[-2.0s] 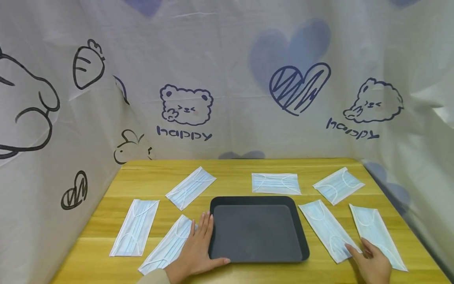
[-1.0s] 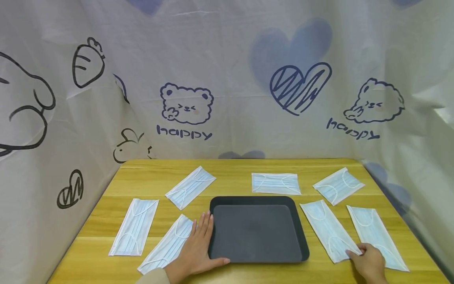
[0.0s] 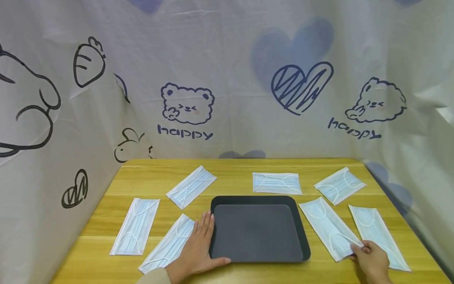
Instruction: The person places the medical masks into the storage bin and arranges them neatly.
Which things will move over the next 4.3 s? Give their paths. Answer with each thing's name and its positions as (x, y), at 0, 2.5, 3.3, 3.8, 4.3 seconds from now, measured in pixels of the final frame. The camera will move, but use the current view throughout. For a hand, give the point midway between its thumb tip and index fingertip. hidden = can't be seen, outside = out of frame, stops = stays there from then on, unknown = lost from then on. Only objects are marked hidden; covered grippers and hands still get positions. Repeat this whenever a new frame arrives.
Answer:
light blue medical mask: (330, 229) hidden (271, 214) (256, 215) (247, 219)

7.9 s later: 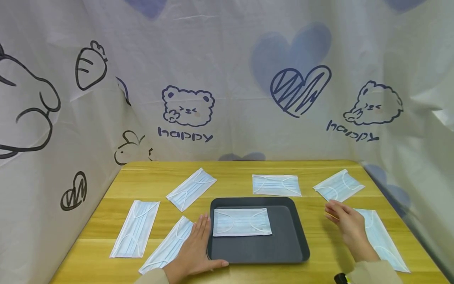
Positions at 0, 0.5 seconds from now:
right hand: (322, 198) (344, 210)

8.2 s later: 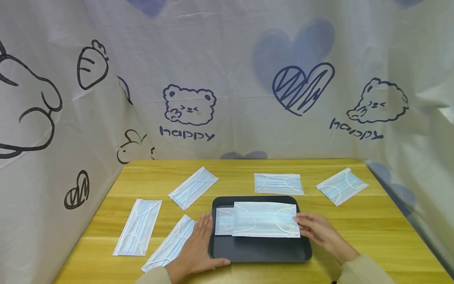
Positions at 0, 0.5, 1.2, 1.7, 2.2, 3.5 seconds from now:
light blue medical mask: (265, 219) (250, 215) (243, 214) (242, 217) (244, 219) (244, 220)
right hand: (287, 214) (272, 205) (262, 202) (262, 205) (266, 210) (294, 194)

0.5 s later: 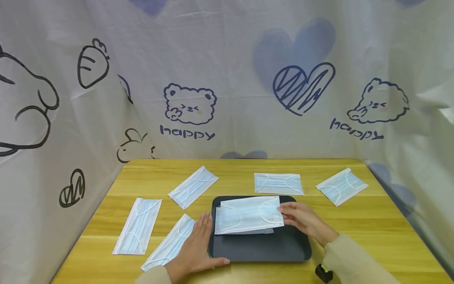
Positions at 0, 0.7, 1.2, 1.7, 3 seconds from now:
right hand: (272, 204) (262, 202) (262, 205) (266, 210) (294, 194)

